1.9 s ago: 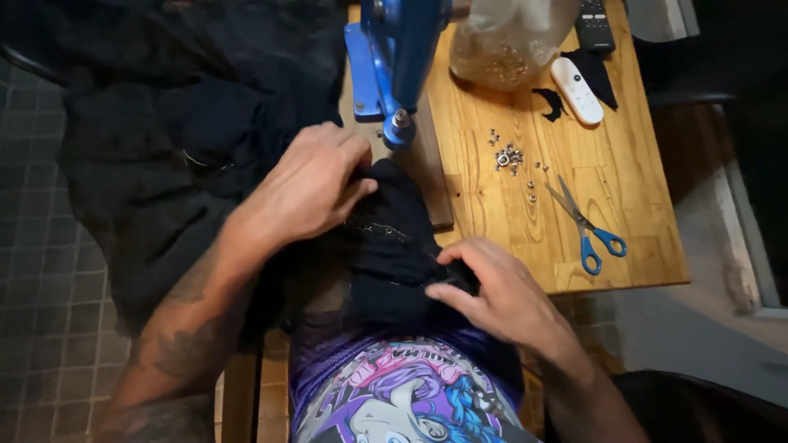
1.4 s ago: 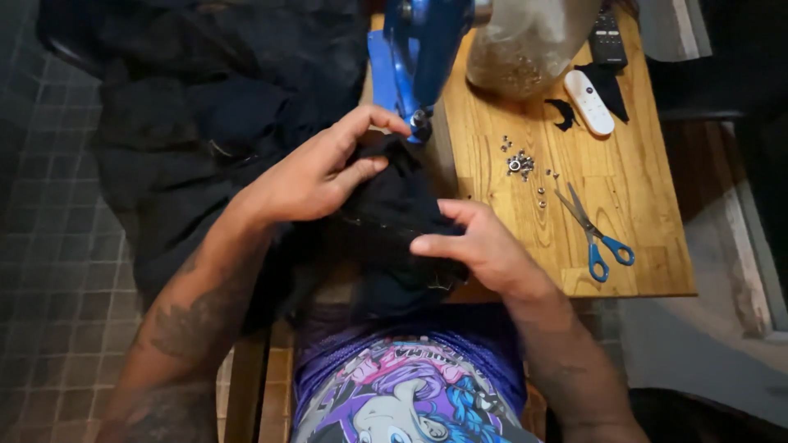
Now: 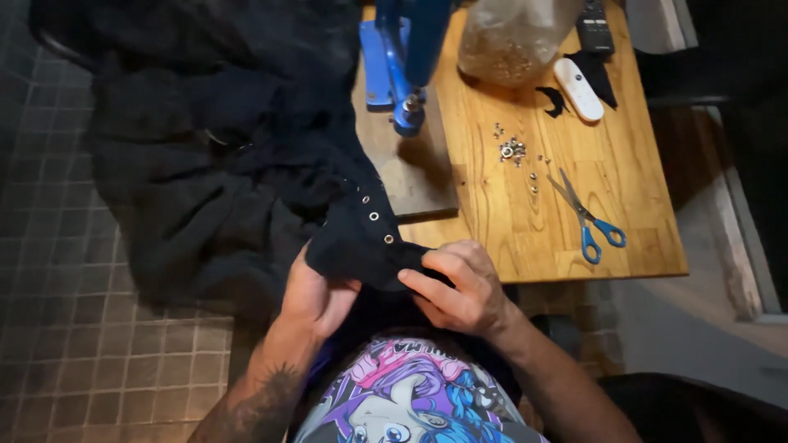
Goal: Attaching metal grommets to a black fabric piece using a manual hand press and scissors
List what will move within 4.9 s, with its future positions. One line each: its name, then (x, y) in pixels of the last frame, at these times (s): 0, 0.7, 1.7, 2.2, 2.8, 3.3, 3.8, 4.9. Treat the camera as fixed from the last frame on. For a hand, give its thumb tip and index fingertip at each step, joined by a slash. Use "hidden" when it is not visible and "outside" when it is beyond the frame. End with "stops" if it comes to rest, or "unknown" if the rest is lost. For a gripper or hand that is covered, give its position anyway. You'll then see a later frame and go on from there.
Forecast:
small metal grommet: hidden hidden hidden (463, 226) (433, 280) (429, 283) (420, 282) hidden
left hand: (327, 239)/(340, 230) (299, 242)/(351, 217) (298, 274)/(373, 238) (403, 275)/(401, 272) (412, 269)/(398, 245) (401, 264)/(396, 241) (400, 269)/(399, 251) (401, 277)/(393, 252)
right hand: (413, 282)/(404, 275) (534, 172)/(536, 163) (517, 163)/(522, 168) (463, 225)/(470, 228) (430, 282)/(436, 281) (428, 285)/(433, 288) (419, 288)/(420, 288) (421, 292)/(427, 292)

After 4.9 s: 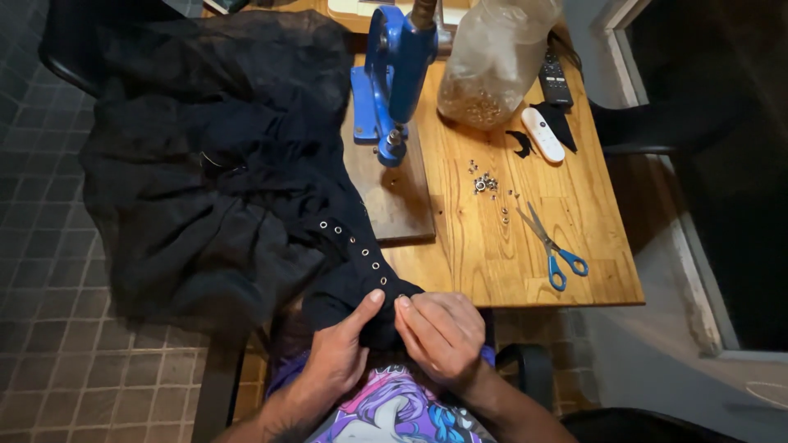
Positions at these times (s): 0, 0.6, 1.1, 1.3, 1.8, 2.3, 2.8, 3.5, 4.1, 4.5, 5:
left hand: (379, 295)/(373, 273) (379, 295)/(372, 270) (379, 296)/(370, 265) (388, 299)/(381, 282) (390, 300)/(383, 287) (391, 300)/(383, 290) (391, 300)/(386, 286) (386, 297)/(381, 283) (387, 295)/(380, 275) (392, 305)/(385, 280) (395, 313)/(378, 273)
right hand: (397, 305)/(402, 305) (394, 307)/(398, 302) (393, 309)/(395, 300) (395, 309)/(398, 299) (396, 313)/(397, 300) (396, 312)/(396, 301) (398, 311)/(398, 302) (396, 310)/(395, 297) (409, 307)/(395, 291) (419, 310)/(406, 296) (415, 312)/(412, 299)

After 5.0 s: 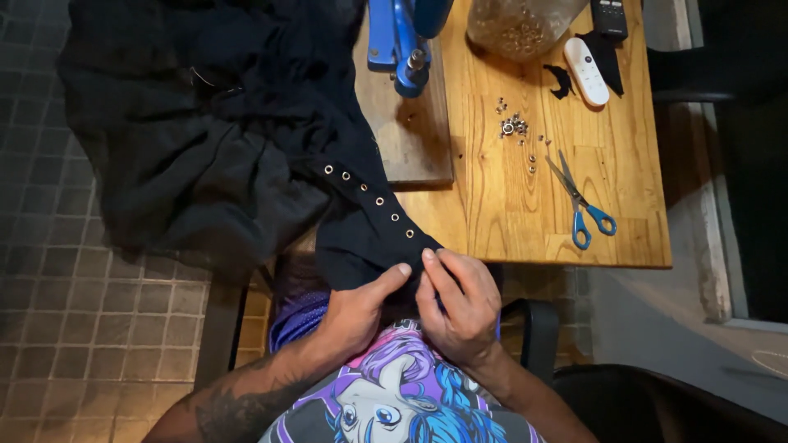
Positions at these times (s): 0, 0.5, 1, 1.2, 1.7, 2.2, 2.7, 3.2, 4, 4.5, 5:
black fabric garment: (229, 118) (223, 105) (210, 94) (214, 96) (220, 92) (222, 84) (234, 94) (236, 93) (236, 93) (237, 96) (235, 86)
left hand: (406, 267)/(390, 224) (376, 282)/(398, 227) (365, 264)/(407, 212) (370, 270)/(401, 213) (380, 245)/(410, 198) (419, 242)/(397, 128) (393, 94)/(402, 79) (396, 54)/(401, 48) (414, 70)/(413, 37) (391, 54)/(382, 66) (414, 68)/(416, 44)
right hand: (428, 268)/(426, 254) (373, 292)/(436, 219) (434, 214)/(428, 195) (434, 209)/(429, 189) (445, 186)/(431, 175) (424, 180)/(401, 167) (422, 90)/(426, 78) (412, 65)/(422, 49) (420, 69)/(411, 44) (416, 62)/(409, 28) (419, 68)/(414, 32)

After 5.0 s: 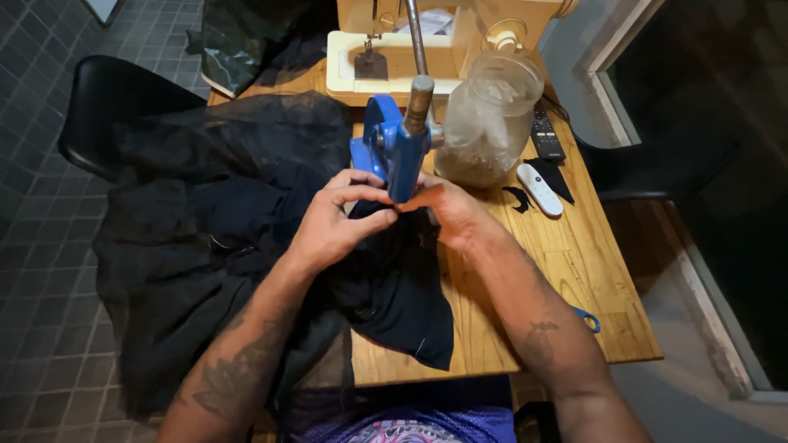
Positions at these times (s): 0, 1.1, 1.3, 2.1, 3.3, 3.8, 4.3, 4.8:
hand press lever with blue grip: (415, 23) (415, 23) (415, 23) (415, 23) hidden (592, 68) (621, 210) (582, 254)
left hand: (393, 216)/(392, 198) (392, 217)/(390, 204) (390, 219)/(389, 205) (391, 220)/(397, 203) (390, 221)/(395, 215) (392, 223)/(392, 220) (392, 225)/(390, 224) (391, 224)/(388, 225)
right hand: (397, 213)/(390, 187) (397, 216)/(406, 209) (397, 218)/(403, 211) (401, 209)/(395, 191) unknown

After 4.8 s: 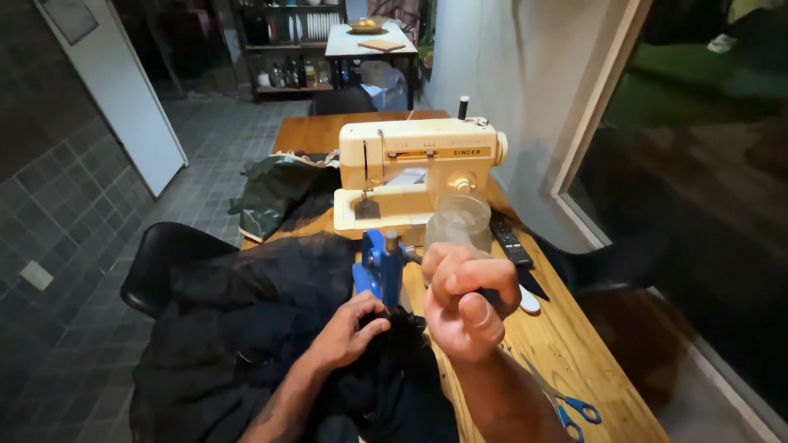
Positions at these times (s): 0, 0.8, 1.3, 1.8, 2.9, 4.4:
hand press lever with blue grip: (453, 273) (411, 165) (384, 178) stops
left hand: (388, 318)/(386, 320) (390, 321)/(390, 312) (389, 321)/(391, 311) (389, 320)/(380, 291) (374, 330)/(378, 345) outside/(383, 412)
right hand: (469, 295)/(456, 285) (407, 108)/(394, 107) (409, 232)/(402, 216) (392, 302)/(394, 308) (426, 345)/(425, 338) (490, 351)/(490, 345)

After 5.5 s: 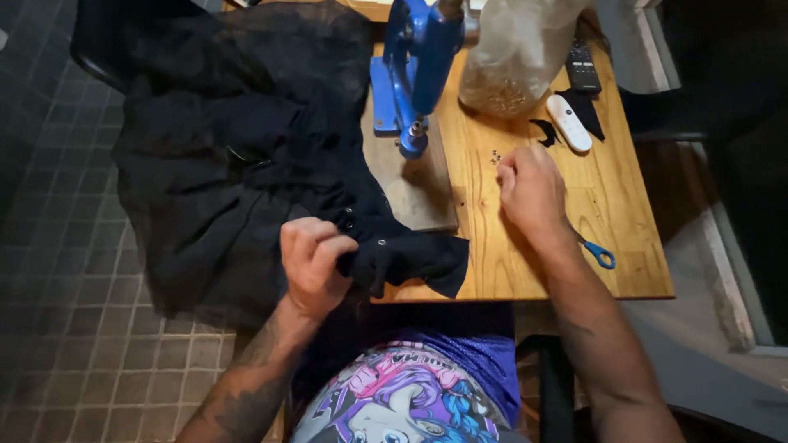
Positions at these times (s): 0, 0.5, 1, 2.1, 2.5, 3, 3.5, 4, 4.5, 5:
black fabric garment: (256, 175) (260, 183) (261, 184) (264, 192) (262, 193) (260, 192) (258, 194) (261, 192) (261, 179) (262, 179)
small metal grommet: hidden (477, 206) (453, 272) (414, 303) (412, 302) (409, 299) (409, 296) (408, 297) (413, 291) (433, 282)
left hand: (340, 242)/(356, 246) (343, 300)/(340, 313) (361, 295)/(365, 296) (408, 298)/(396, 286) (416, 301)/(402, 288) (417, 301)/(404, 289) (416, 299)/(403, 285) (413, 301)/(401, 285) (407, 302)/(398, 283) (416, 298)/(409, 277)
right hand: (502, 168)/(508, 168) (478, 207)/(481, 207) (451, 269)/(465, 264) (416, 303)/(416, 300) (415, 303)/(414, 299) (411, 299)/(411, 292) (410, 297)/(412, 291) (411, 297)/(412, 294) (420, 294)/(422, 298) (433, 288)/(435, 286)

